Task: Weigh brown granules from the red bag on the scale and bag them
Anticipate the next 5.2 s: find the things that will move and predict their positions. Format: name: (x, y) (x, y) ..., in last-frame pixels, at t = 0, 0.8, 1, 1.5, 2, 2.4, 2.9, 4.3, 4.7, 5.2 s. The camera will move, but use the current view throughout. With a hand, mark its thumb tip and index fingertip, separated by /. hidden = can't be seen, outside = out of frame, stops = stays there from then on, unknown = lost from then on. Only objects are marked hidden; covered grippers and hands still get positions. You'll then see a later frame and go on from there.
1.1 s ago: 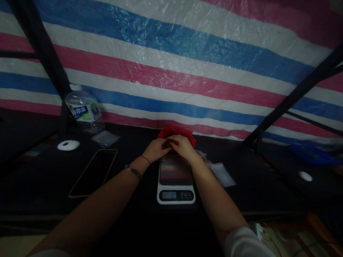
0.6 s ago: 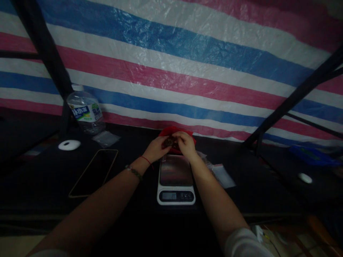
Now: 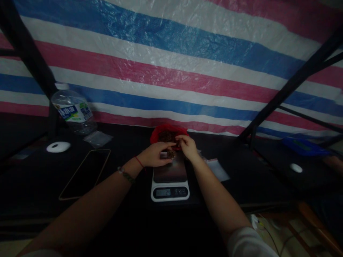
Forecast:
small clear measuring cup: (170, 154) (172, 162) (172, 162) (172, 162) (172, 162) (172, 162) (172, 162) (172, 145) (171, 143) (171, 140)
small clear zip bag: hidden (154, 153) (153, 147) (154, 140) (147, 137) (150, 138) (153, 139) (162, 146) stops
left hand: (170, 161)/(176, 146) (157, 162)/(163, 150) (158, 154)/(160, 148) (159, 144)/(158, 134) (143, 127)/(150, 129) (153, 134)/(154, 132) (160, 144)/(158, 137) (169, 154)/(168, 144) (170, 153)/(168, 143) (167, 150)/(166, 141)
right hand: (181, 141)/(175, 138) (184, 141)/(176, 139) (183, 141)/(177, 139) (181, 142)/(174, 139) (181, 144)/(172, 141) (180, 145)/(171, 142) (178, 144)/(171, 142) (171, 150)/(170, 142) (170, 148)/(169, 136) (171, 145)/(172, 133)

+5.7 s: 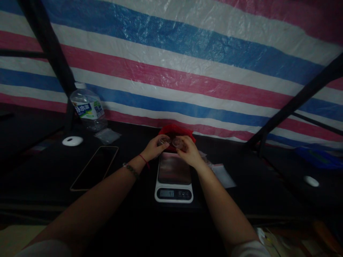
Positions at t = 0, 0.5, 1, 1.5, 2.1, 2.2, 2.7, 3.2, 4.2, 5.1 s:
small clear measuring cup: (178, 143) (172, 157) stops
small clear zip bag: (163, 141) (152, 142) (155, 147) (167, 138) (166, 138) (167, 139) (175, 146) (173, 145) (172, 145) (171, 148)
left hand: (169, 143)/(169, 139) (151, 130)/(161, 134) (155, 137)/(166, 140) (167, 139)/(166, 132) (167, 140)/(166, 132) (167, 142)/(167, 133) (170, 144)/(170, 142) (168, 141)/(168, 142) (166, 142)/(166, 142) (169, 145)/(169, 146)
right hand: (178, 150)/(175, 138) (172, 164)/(167, 150) (165, 142)/(163, 142) (174, 136)/(172, 131) (173, 153)/(171, 153) (174, 149)/(173, 147) (179, 142)/(177, 142) (178, 142)/(177, 143) (177, 142)/(177, 142) (174, 145)/(174, 146)

